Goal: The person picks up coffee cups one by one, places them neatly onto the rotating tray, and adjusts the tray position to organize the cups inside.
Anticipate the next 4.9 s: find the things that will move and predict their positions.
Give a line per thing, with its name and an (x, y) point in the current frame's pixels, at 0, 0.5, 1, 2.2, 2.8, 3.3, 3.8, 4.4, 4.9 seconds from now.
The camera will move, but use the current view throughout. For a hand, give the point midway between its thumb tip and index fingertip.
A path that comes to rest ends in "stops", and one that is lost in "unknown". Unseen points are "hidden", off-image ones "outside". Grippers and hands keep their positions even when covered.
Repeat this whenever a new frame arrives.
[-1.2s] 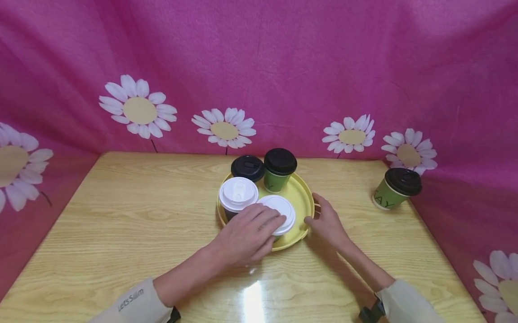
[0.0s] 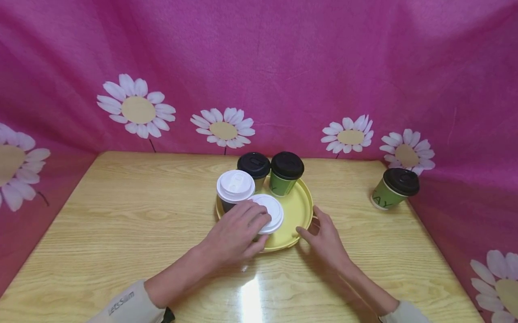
green coffee cup with white lid: (264, 219) (259, 217) (256, 216) (252, 214) stops
left hand: (270, 223) (267, 222) (266, 221) (278, 242) stops
right hand: (305, 213) (304, 217) (303, 220) (306, 224) (349, 202) (388, 196) (395, 192) (395, 187) (390, 183)

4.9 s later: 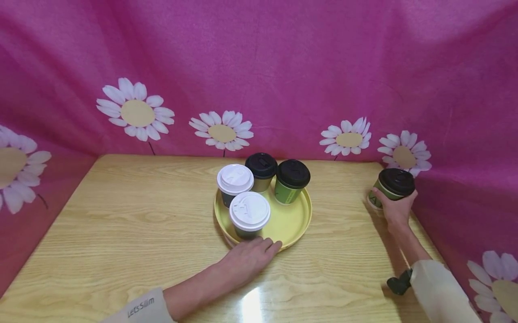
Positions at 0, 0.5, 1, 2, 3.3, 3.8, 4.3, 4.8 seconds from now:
large green coffee cup with black lid: (391, 189) (372, 189) (353, 192) (310, 205) (295, 207) (294, 209) (291, 207) (289, 207)
left hand: (274, 244) (274, 244) (274, 244) (275, 244) (291, 235) (295, 214) stops
right hand: (388, 184) (370, 184) (350, 190) (311, 203) (296, 206) stops

